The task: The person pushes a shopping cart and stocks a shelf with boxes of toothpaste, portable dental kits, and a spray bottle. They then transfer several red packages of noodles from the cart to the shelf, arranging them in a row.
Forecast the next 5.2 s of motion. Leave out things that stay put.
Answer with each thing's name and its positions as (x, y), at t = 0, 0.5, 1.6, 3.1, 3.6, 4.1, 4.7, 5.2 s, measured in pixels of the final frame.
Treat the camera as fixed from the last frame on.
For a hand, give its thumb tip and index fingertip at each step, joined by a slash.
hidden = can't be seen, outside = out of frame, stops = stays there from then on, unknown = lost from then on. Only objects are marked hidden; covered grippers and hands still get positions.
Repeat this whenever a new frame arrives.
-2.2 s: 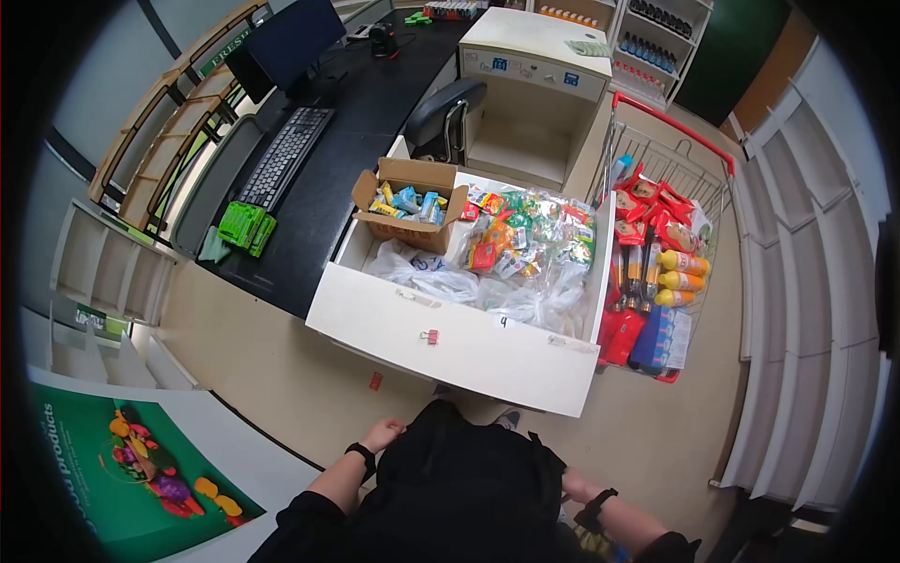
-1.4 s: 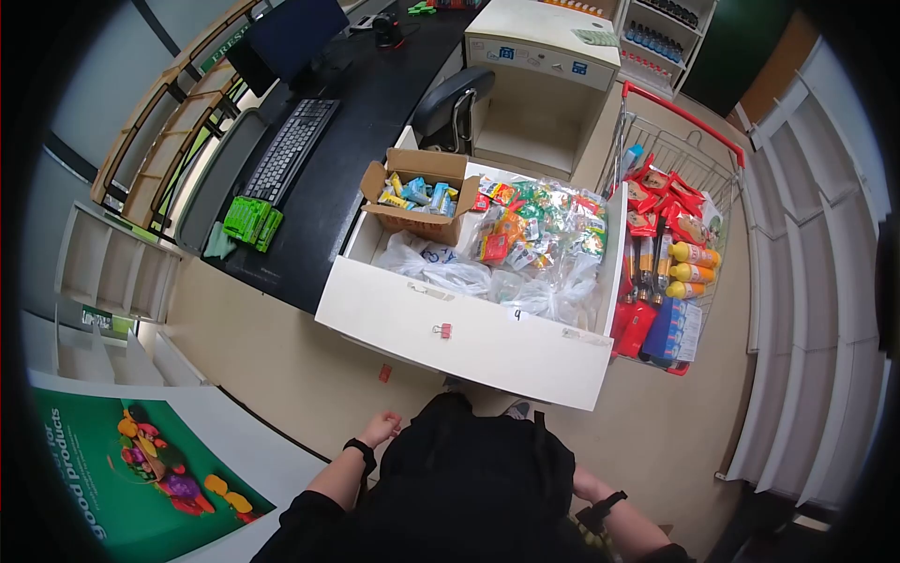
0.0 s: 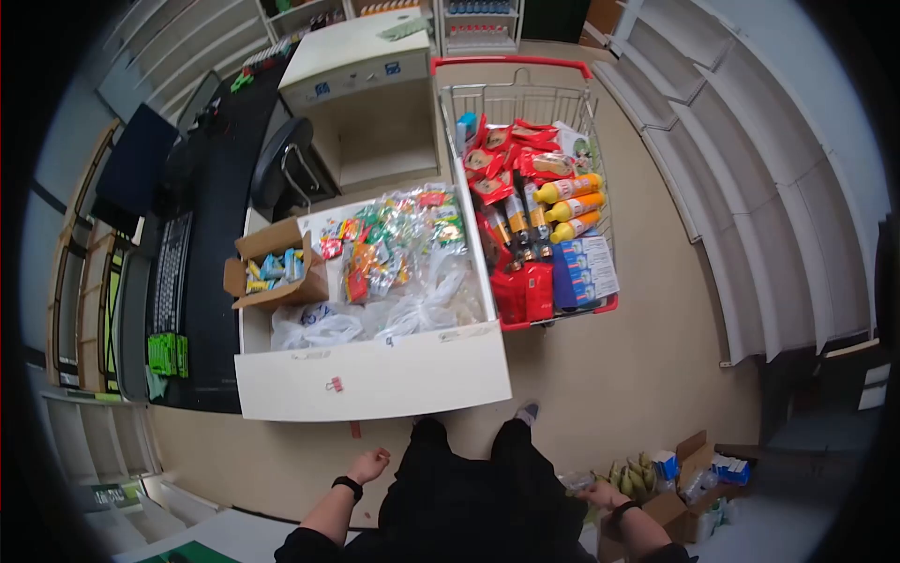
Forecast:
shopping cart with red handle: (529, 197) (529, 197) hidden (522, 180) stops
red noodle packet: hidden hidden (585, 109) (533, 127) (523, 137) (522, 143) (526, 133) (541, 156)
left hand: (387, 460)/(386, 455) (543, 401)/(543, 397) unknown
right hand: (577, 494)/(581, 499) (645, 469)/(641, 471) unknown

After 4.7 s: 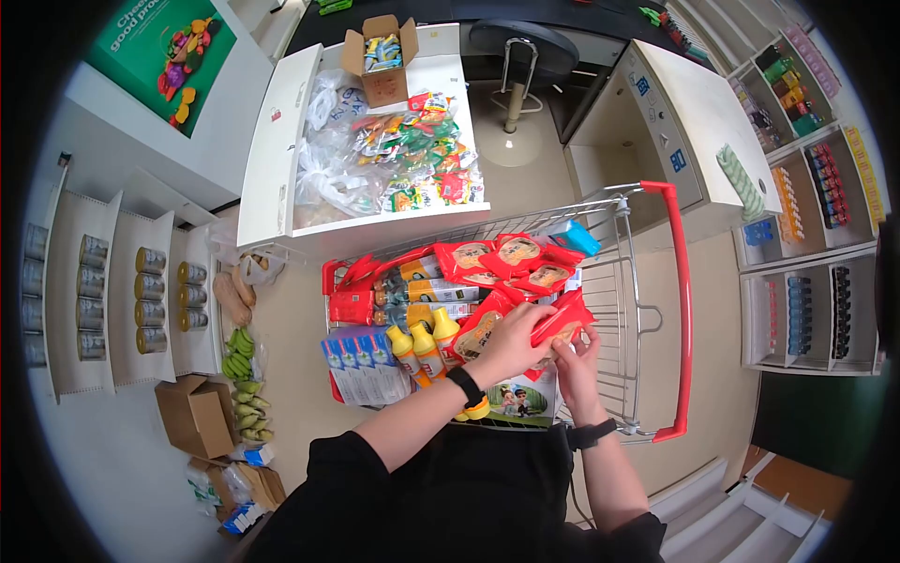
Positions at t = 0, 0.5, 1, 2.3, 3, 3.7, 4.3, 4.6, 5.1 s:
shopping cart with red handle: (506, 317) (506, 317) (506, 317) (503, 337) (492, 364) (497, 468) (490, 553) (485, 549) (481, 557)
red noodle packet: (561, 324) (535, 349) (551, 336) (542, 309) stops
red noodle packet: (481, 328) (511, 330) (512, 321) (501, 300) stops
left hand: (548, 341)/(551, 311) (499, 342)/(490, 316) (478, 342)/(479, 317) (426, 506)/(427, 500) (401, 540)/(401, 535) outside/(444, 556) outside outside outside
right hand: (556, 341)/(577, 324) (513, 345)/(538, 323) (533, 354)/(544, 331) (492, 450)/(484, 426) (501, 441)/(497, 421) (516, 511)/(508, 499) (656, 516)/(674, 506) (635, 494)/(655, 477) (626, 489)/(625, 483)

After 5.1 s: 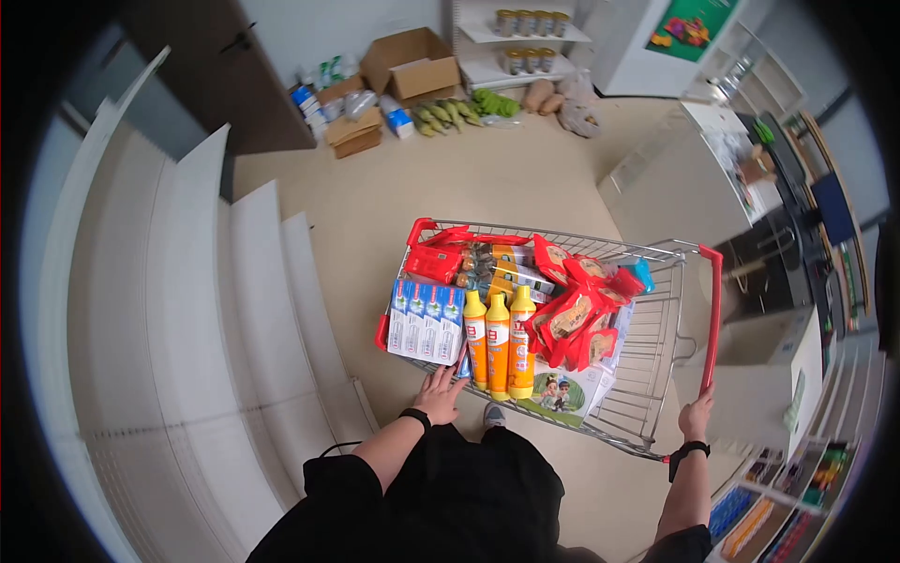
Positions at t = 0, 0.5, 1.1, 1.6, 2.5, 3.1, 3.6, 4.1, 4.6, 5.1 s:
shopping cart with red handle: (548, 331) (544, 327) (528, 316) (543, 271) stops
bundle of blue and white toothpaste boxes: (426, 321) (426, 321) (426, 321) (414, 346) (377, 334) (299, 393) outside outside outside outside
left hand: (455, 411)/(464, 379) (464, 429)/(461, 398) (386, 383)/(386, 377) (391, 377)/(405, 376) (354, 383)/(368, 370) (337, 474)/(315, 491) outside outside outside outside
right hand: (692, 407)/(714, 382) (703, 383)/(720, 352) (553, 320)/(545, 290) (393, 320)/(420, 296) (381, 333)/(367, 277) (289, 374)/(243, 338) outside (340, 546)/(309, 533) outside outside

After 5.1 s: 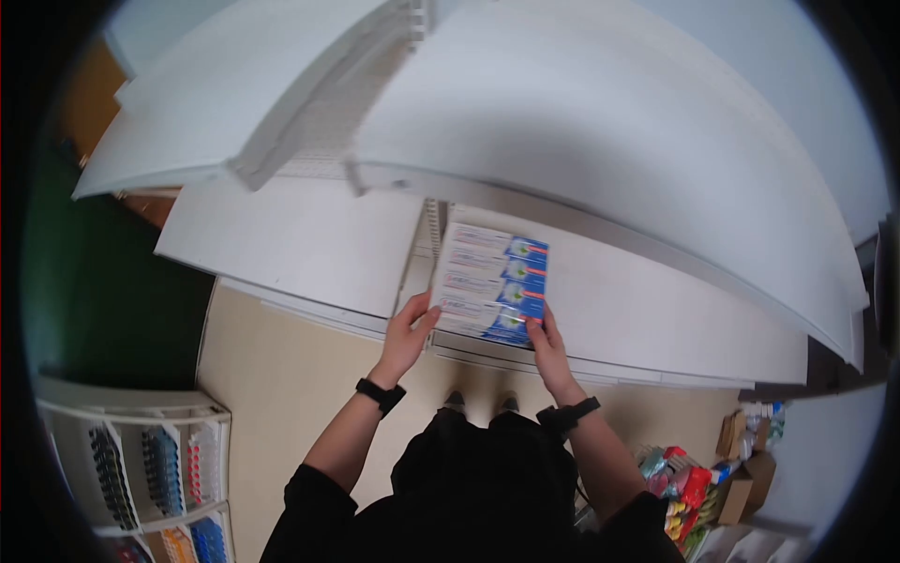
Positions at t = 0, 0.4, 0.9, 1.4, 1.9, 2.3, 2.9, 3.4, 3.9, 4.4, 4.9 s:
bundle of blue and white toothpaste boxes: (492, 284) (434, 223) stops
white and green cartoon dental kit box: (617, 538) (617, 538) (617, 538) (617, 538) outside outside outside (707, 534) (715, 361) (693, 298) (688, 282)
white and green cartoon dental kit box: hidden hidden hidden hidden hidden hidden outside (692, 512) (676, 359) (662, 293) hidden
white and green cartoon dental kit boxes: hidden hidden hidden hidden hidden hidden outside (701, 515) (694, 339) (673, 273) hidden
left hand: (434, 314)/(433, 294) (527, 326)/(539, 291) (626, 490)/(634, 486) (628, 523)/(630, 522) (642, 512)/(642, 510) (643, 518)/(643, 518) outside (686, 499)/(690, 477) (661, 364)/(668, 307) (641, 303)/(634, 256) (649, 284)/(633, 270)
right hand: (527, 322)/(535, 297) (542, 344)/(564, 322) (624, 516)/(626, 511) outside (579, 562)/outside outside outside (668, 536)/(676, 531) (676, 384)/(720, 361) (674, 313)/(701, 281) (680, 297)/(678, 291)

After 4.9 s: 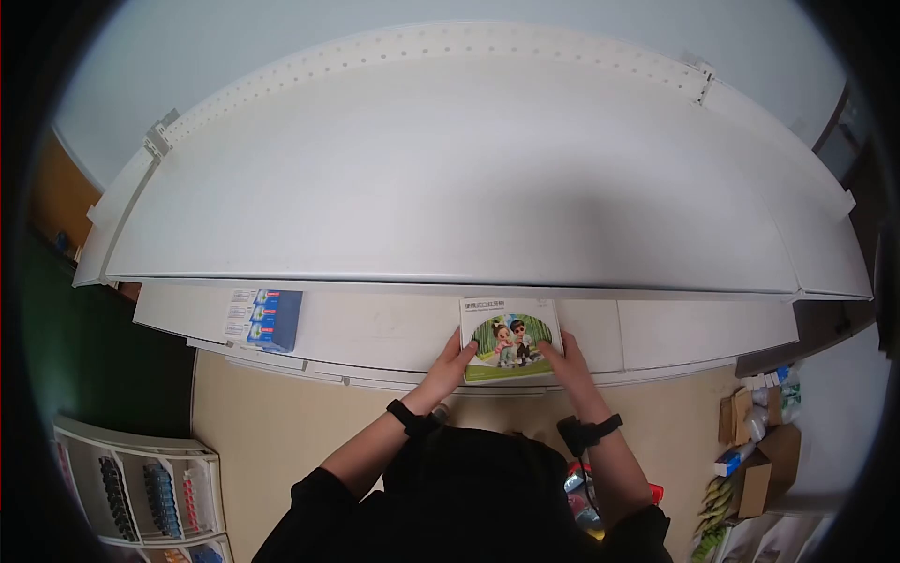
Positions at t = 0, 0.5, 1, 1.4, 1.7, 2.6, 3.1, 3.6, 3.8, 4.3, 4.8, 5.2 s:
white and green cartoon dental kit box: (509, 341) (512, 335) (513, 336) (516, 341) (612, 333) (593, 337) (607, 337) stops
white and green cartoon dental kit box: hidden hidden hidden hidden (512, 335) (509, 336) (504, 327) (551, 331) stops
left hand: (476, 342)/(470, 323) (464, 320)/(464, 309) (464, 349)/(470, 327) (460, 354)/(461, 325) (477, 348)/(464, 321) (470, 345)/(465, 331) (461, 337)/(460, 315) (511, 351)/(512, 322) (513, 355)/(510, 326) (519, 378)/(521, 365) (537, 542)/(544, 543) outside
right hand: (542, 343)/(555, 328) (548, 342)/(550, 338) (547, 365)/(555, 359) (568, 366)/(572, 359) (640, 367)/(641, 358) (624, 360)/(630, 345) (546, 352)/(550, 339) (587, 359)/(594, 341) (587, 358)/(595, 341) (607, 391)/(619, 380) outside outside

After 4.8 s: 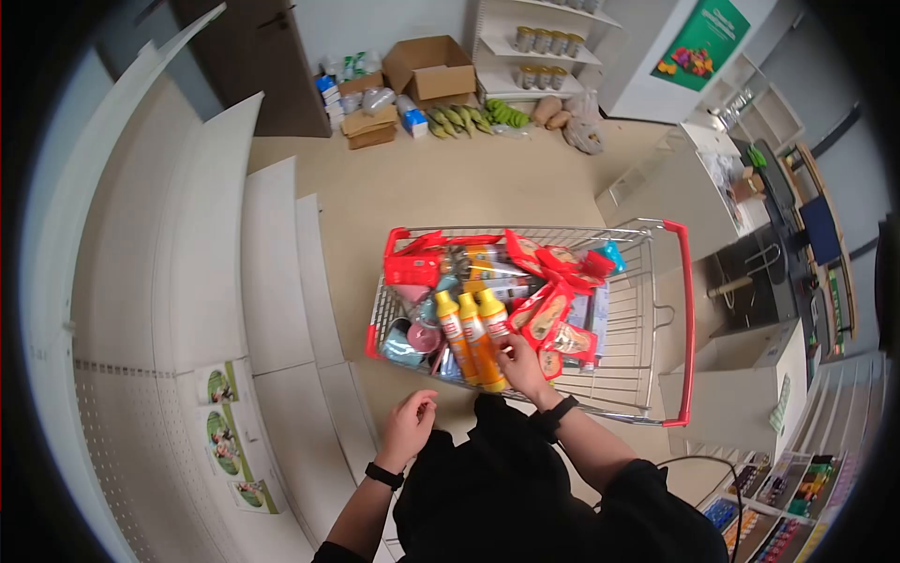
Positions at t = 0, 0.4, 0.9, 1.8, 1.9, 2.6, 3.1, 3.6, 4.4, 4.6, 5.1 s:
red and green Colgate toothpaste box: (600, 307) (606, 305) (625, 307) (531, 309) (532, 312) (527, 377) outside outside outside stops
red and green Colgate toothpaste box: hidden (586, 308) (586, 308) (575, 319) (589, 318) (561, 350) (404, 559) outside outside stops
left hand: (431, 404)/(433, 394) (554, 358)/(555, 350) (585, 341)/(582, 329) (526, 337)/(520, 327) (530, 338)/(525, 329) (538, 396)/(526, 367) (405, 561)/(380, 545) outside outside outside outside
right hand: (498, 353)/(496, 343) (596, 334)/(603, 334) (606, 333)/(601, 333) (558, 337)/(567, 338) (571, 335)/(576, 337) (554, 382)/(570, 346) (408, 557)/(361, 525) outside outside outside outside

